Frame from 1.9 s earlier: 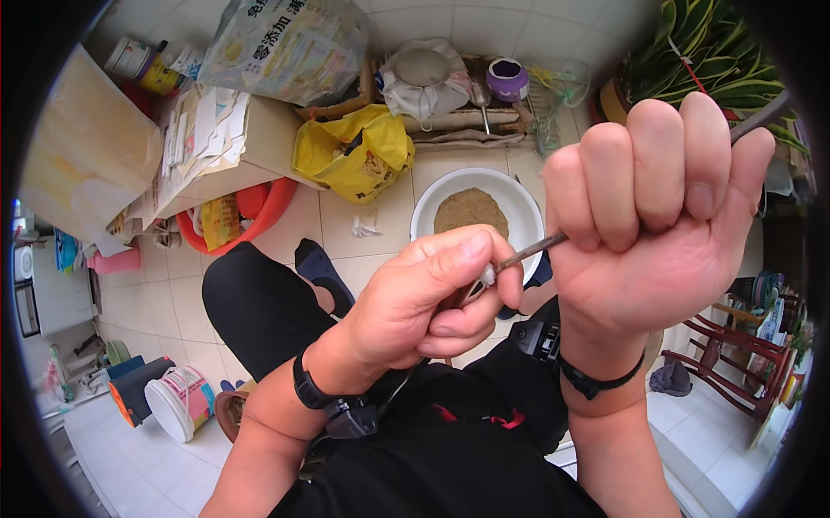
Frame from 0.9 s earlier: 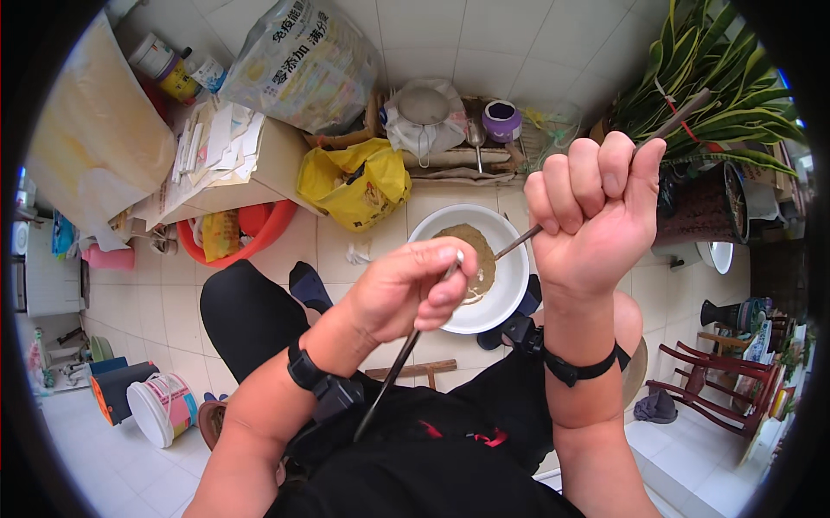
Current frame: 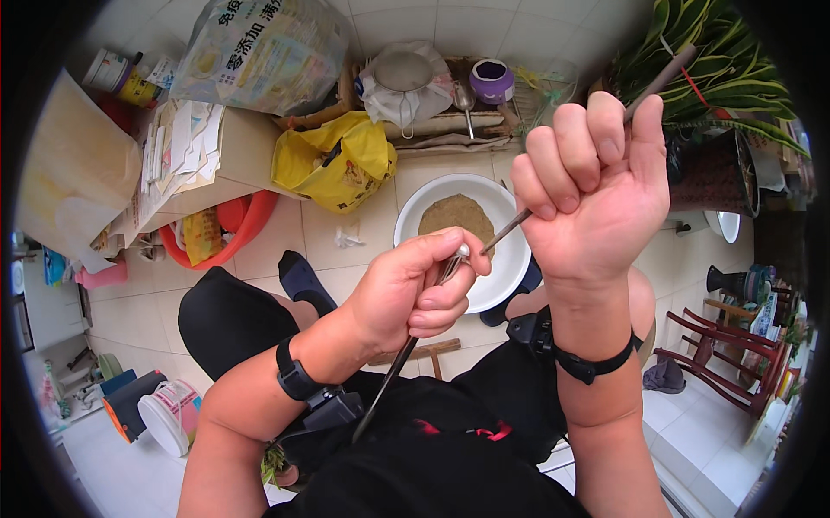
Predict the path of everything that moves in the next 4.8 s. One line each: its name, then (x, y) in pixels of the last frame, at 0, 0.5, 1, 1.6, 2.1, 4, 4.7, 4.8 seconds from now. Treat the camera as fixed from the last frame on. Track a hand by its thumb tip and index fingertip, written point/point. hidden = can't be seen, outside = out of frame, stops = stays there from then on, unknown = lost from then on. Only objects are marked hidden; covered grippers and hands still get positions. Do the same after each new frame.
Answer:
thin dark brown stick: (584, 158) (589, 177) (550, 182) (587, 183) (602, 188) (615, 193) (552, 217) (552, 190)
long shiny metal rod: (407, 347) (414, 350) (411, 356) (403, 366) (401, 362) (408, 366) (414, 373) (420, 367)
left hand: (448, 231)/(478, 267) (459, 235)/(476, 270) (444, 266)/(442, 292) (439, 255)/(459, 298) (429, 244)/(463, 286) (444, 262)/(483, 293) (455, 267)/(472, 323) (455, 268)/(473, 319)
right hand: (653, 99)/(615, 159) (685, 121)/(629, 190) (655, 119)/(587, 199) (678, 119)/(629, 189) (726, 137)/(656, 208) (728, 139)/(664, 212) (688, 106)/(605, 226) (649, 120)/(580, 210)

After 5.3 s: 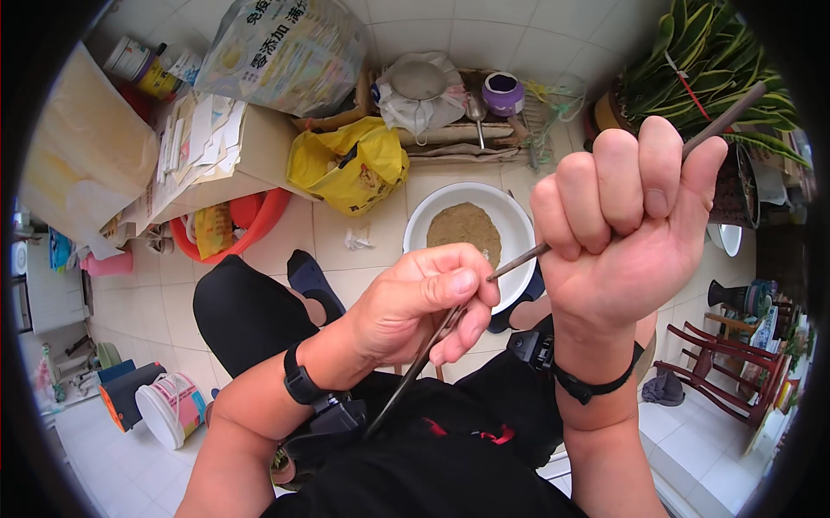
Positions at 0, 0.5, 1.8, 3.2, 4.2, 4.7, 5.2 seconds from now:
thin dark brown stick: (616, 197) (597, 207) (598, 221) (561, 223) (596, 219) (651, 229) (604, 229)
long shiny metal rod: (423, 356) (426, 357) (427, 358) (434, 383) (420, 382) (411, 348) (412, 357)
left hand: (466, 258)/(491, 295) (460, 243)/(503, 294) (476, 250)/(504, 294) (499, 295)/(482, 342) (478, 289)/(459, 351) (464, 253)/(469, 305) (437, 239)/(484, 299)
right hand: (720, 144)/(662, 211) (709, 151)/(642, 220) (728, 163)/(654, 234) (644, 114)/(596, 225) (689, 135)/(650, 228) (765, 175)/(709, 246) (746, 176)/(667, 248)

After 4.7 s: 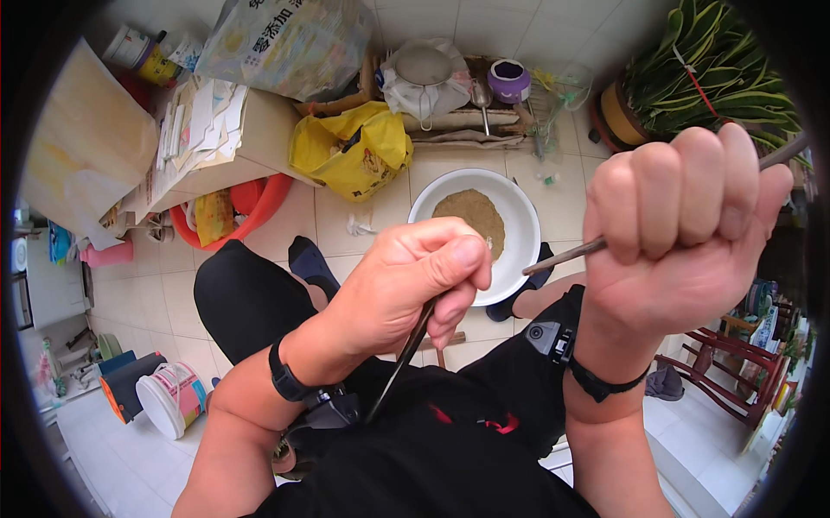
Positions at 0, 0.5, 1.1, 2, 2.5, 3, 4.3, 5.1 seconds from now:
thin dark brown stick: (668, 214) (623, 211) (616, 225) (602, 218) (596, 192) (658, 235) (631, 228) (609, 237)
long shiny metal rod: (418, 334) (419, 343) (433, 347) (442, 372) (433, 364) (424, 354) (424, 351) (438, 375)
left hand: (474, 236)/(477, 290) (446, 221)/(493, 284) (477, 268)/(483, 315) (495, 291)/(471, 344) (471, 242)/(511, 335) (469, 244)/(480, 314) (468, 230)/(497, 309) (499, 275)/(472, 350)
right hand: (779, 167)/(725, 234) (762, 165)/(687, 232) (760, 164)/(661, 260) (692, 118)/(651, 218) (669, 90)/(637, 179) (783, 189)/(722, 256) (778, 196)/(703, 258) (724, 124)/(675, 226)

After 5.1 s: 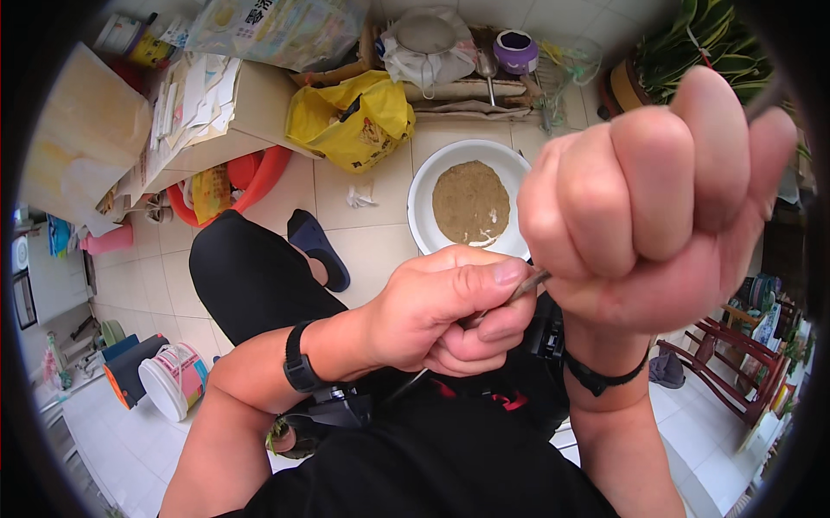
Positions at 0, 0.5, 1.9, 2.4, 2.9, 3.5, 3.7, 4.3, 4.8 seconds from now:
thin dark brown stick: (642, 207) (613, 158) hidden (680, 227) (618, 163) (642, 172) (680, 214) (673, 193) (692, 232)
long shiny metal rod: (438, 359) hidden (426, 329) (433, 356) (431, 354) (430, 353) (427, 348) (424, 353) (423, 338)
left hand: (509, 248)/(476, 332) (495, 243)/(492, 323) (470, 201)/(490, 288) (496, 246)/(470, 332) (503, 266)/(489, 329) (483, 244)/(487, 323) (480, 243)/(493, 323) (481, 248)/(496, 334) (486, 228)/(501, 291)
right hand: (764, 95)/(718, 200) (689, 57)/(660, 153) unknown

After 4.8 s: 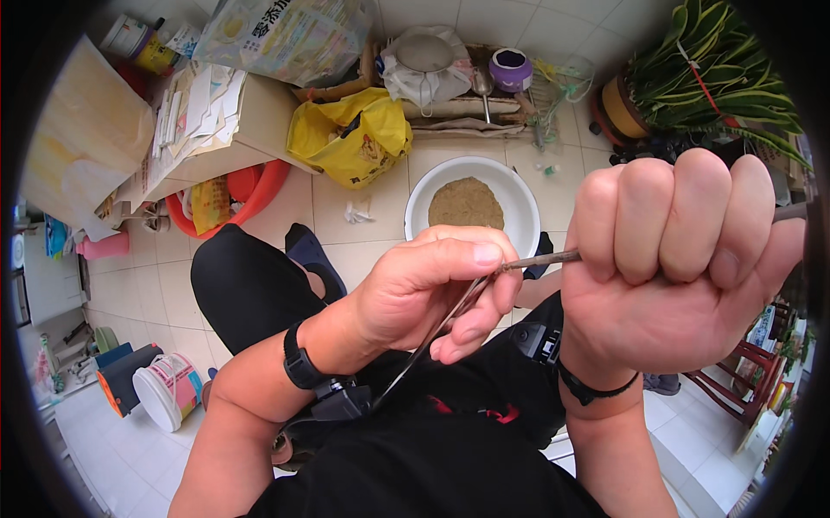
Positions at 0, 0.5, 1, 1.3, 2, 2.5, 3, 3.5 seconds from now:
thin dark brown stick: (668, 237) (643, 238) (623, 193) (637, 213) (642, 196) (697, 252) (666, 224) (642, 236)
long shiny metal rod: (428, 343) (431, 344) (446, 362) (447, 361) (432, 360) (426, 356) (432, 348) (437, 361)
left hand: (485, 241)/(499, 299) (483, 221)/(504, 298) (512, 269)/(481, 342) (528, 276)/(488, 336) (492, 254)/(487, 338) (486, 253)/(481, 327) (472, 222)/(504, 315) (494, 259)/(472, 330)
right hand: (796, 220)/(721, 272) (792, 226)/(697, 278) (713, 83)/(672, 188) (735, 117)/(680, 217) (730, 123)/(694, 201) unknown

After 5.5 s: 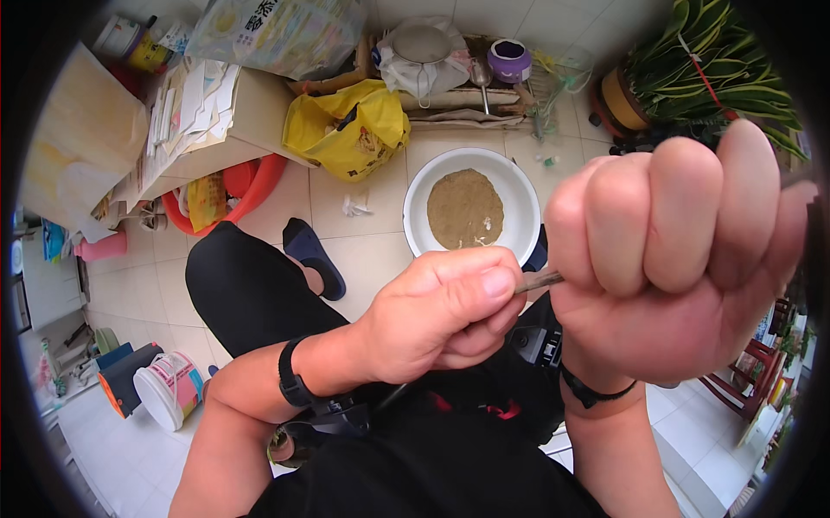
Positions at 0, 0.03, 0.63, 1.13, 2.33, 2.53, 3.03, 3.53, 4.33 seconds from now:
thin dark brown stick: (668, 240) (663, 236) (446, 208) (406, 196) (382, 240) (380, 244) (403, 271) (403, 282) (379, 275)
long shiny metal rod: (431, 360) (431, 360) (357, 336) (311, 341) (317, 328) (308, 330) (249, 283) (275, 269) (303, 269)
left hand: (502, 260)/(502, 318) (500, 263)/(497, 321) (363, 228)/(364, 267) (312, 235)/(294, 289) (311, 228)/(312, 271) (306, 229)/(305, 275) (191, 155)/(211, 165) (220, 170)/(241, 172) (192, 182)/(201, 182)

